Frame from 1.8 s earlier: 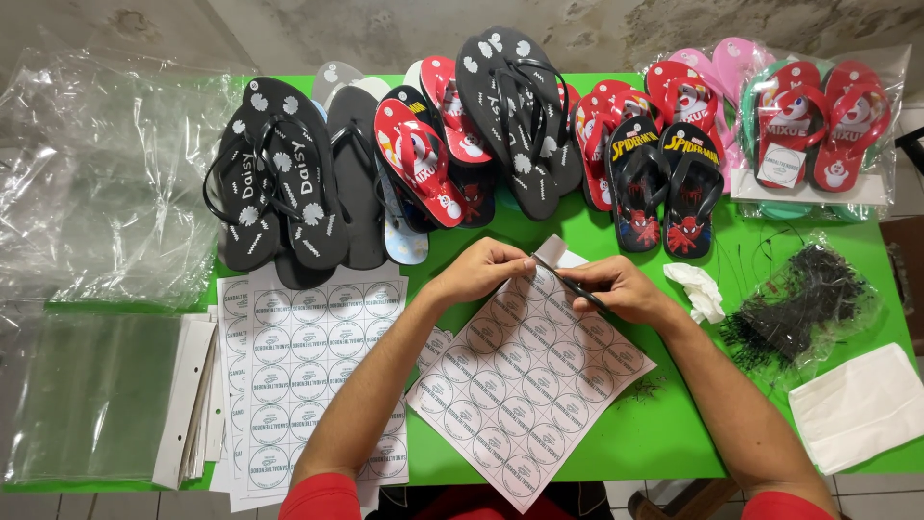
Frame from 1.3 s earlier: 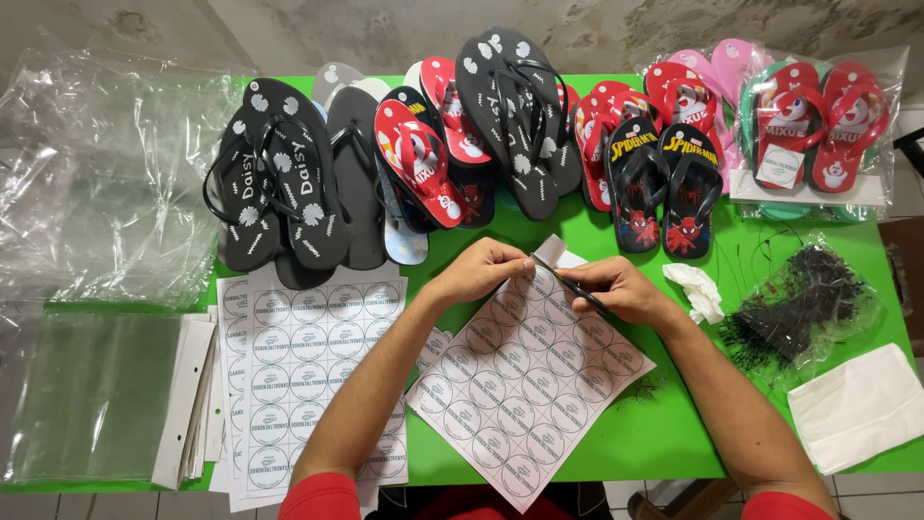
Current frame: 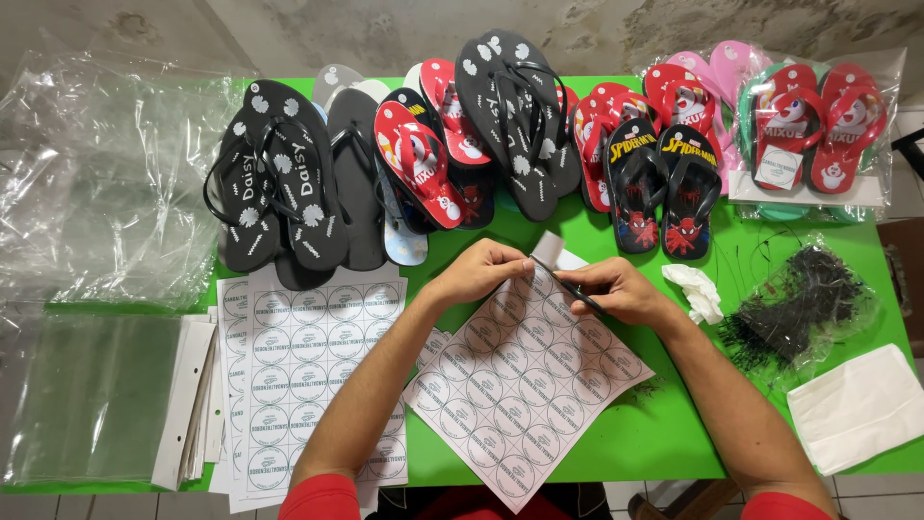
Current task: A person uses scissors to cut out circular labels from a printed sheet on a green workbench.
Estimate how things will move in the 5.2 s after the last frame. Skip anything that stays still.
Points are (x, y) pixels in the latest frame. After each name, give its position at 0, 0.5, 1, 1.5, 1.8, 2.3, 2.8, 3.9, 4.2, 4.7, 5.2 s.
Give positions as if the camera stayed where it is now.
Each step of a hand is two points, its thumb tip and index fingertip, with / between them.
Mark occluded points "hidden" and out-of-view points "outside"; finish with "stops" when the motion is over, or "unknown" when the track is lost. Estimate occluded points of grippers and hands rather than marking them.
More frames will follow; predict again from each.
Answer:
printed sheet of circular labels: (525, 381) (519, 378) (532, 357) (534, 236) (544, 180) (557, 140) (539, 147) (540, 162) (533, 154) (514, 164) (501, 166)
black-handled scissors: (569, 287) (569, 290) (614, 267) (661, 224) (662, 235) (666, 237) (650, 234) (649, 237) (633, 244) (613, 247) (612, 251)
left hand: (531, 264)/(538, 277) (530, 264)/(538, 275) (529, 258)/(536, 272) (539, 295)/(541, 286) (570, 314)/(561, 271) (512, 252)/(528, 218) (479, 224)/(494, 188) (594, 276)/(567, 243) (596, 247)/(598, 256) (570, 260)/(580, 277) (571, 258)/(571, 271)
right hand: (568, 309)/(549, 276) (572, 322)/(560, 282) (596, 299)/(597, 256) (633, 238)/(653, 215) (631, 233)/(653, 217) (651, 229)/(666, 220) (621, 234)/(642, 222) (617, 250)/(640, 225) (599, 259)/(625, 228) (585, 267)/(605, 236) (583, 268)/(604, 239)

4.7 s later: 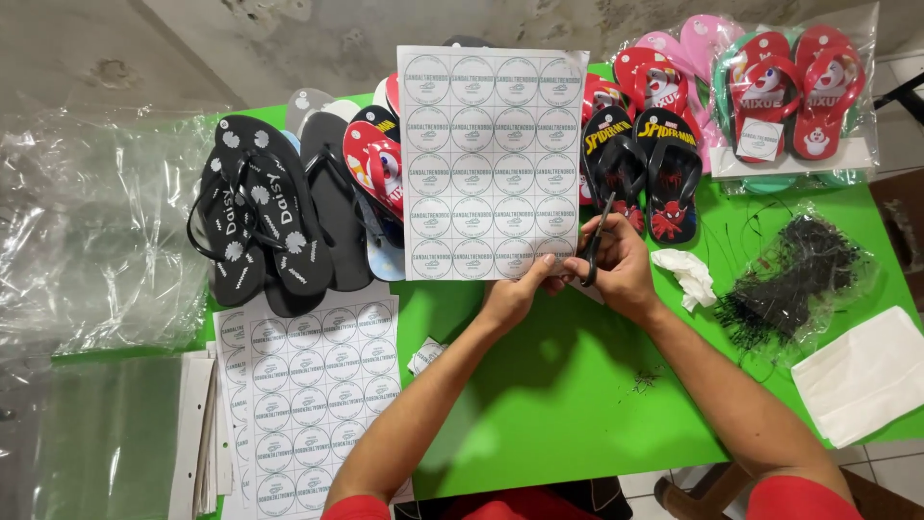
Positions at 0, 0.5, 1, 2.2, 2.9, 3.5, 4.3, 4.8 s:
printed sheet of circular labels: (492, 165) (479, 168) (486, 173) (489, 180) (471, 177) (441, 189) (434, 188) (433, 189)
black-handled scissors: (596, 240) (595, 244) (601, 243) (598, 248) (591, 248) (584, 277) (570, 286) (570, 288)
left hand: (554, 256)/(566, 272) (553, 253)/(556, 266) (534, 252)/(544, 265) (556, 252)/(543, 248) (552, 256)/(528, 237) (533, 260)/(517, 228) (557, 251)/(529, 223) (557, 247)/(527, 219)
right hand: (570, 261)/(588, 229) (567, 263)/(586, 232) (571, 263)/(588, 233) (565, 274)/(579, 239) (564, 275)/(576, 237) (570, 320)/(563, 278) (548, 315)/(556, 301) (547, 314)/(556, 300)

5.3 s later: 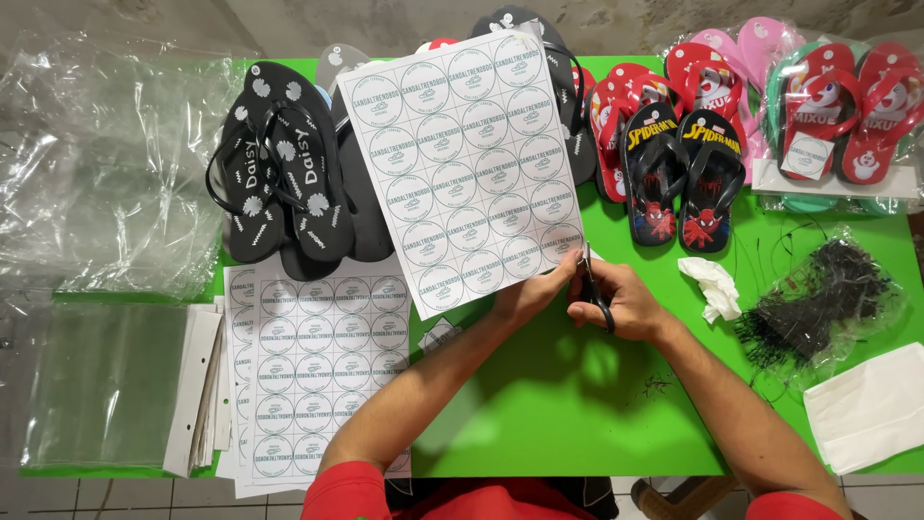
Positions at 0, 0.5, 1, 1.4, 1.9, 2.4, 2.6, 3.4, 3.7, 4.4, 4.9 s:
left hand: (592, 250)/(565, 218) (590, 248)/(558, 221) (592, 247)/(559, 219) (589, 247)/(559, 218) (586, 248)/(563, 225) (586, 246)/(562, 225) (579, 243)/(556, 224) stops

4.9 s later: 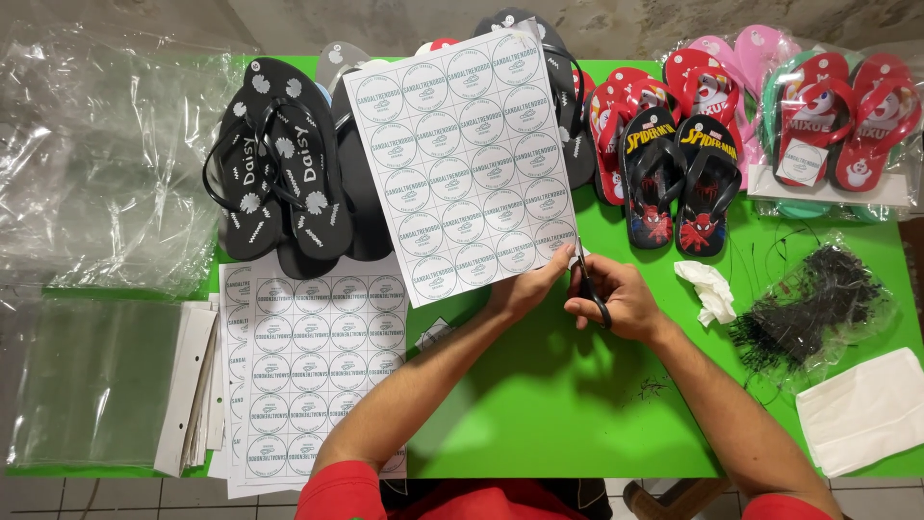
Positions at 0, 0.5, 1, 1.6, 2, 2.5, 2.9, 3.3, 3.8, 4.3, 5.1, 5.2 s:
left hand: (575, 240)/(559, 226) (578, 241)/(560, 224) (581, 247)/(564, 228) (579, 246)/(564, 227) (580, 244)/(564, 225) (583, 246)/(565, 228) (581, 247)/(565, 228) (585, 249)/(567, 230) (584, 252)/(570, 234) (592, 251)/(577, 233) (584, 249)/(570, 237) (584, 251)/(571, 240)
right hand: (565, 307)/(571, 290) (564, 306)/(571, 290) (566, 310)/(571, 290) (565, 308)/(571, 289) (565, 306)/(572, 289) (564, 307)/(571, 289) (563, 307)/(571, 289) (563, 308)/(571, 290) (563, 301)/(568, 276) (566, 296)/(573, 267) (564, 297)/(570, 278) (563, 297)/(570, 278)

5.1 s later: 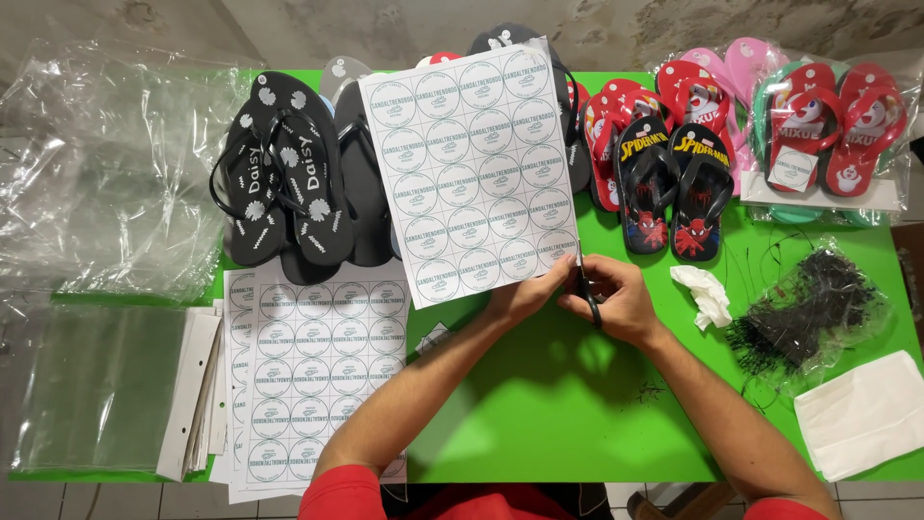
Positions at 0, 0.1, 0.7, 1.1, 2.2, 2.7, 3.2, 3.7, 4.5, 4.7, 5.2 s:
right hand: (561, 300)/(567, 281) (560, 300)/(567, 281) (562, 299)/(569, 282) (561, 299)/(566, 283) (566, 307)/(577, 247) stops

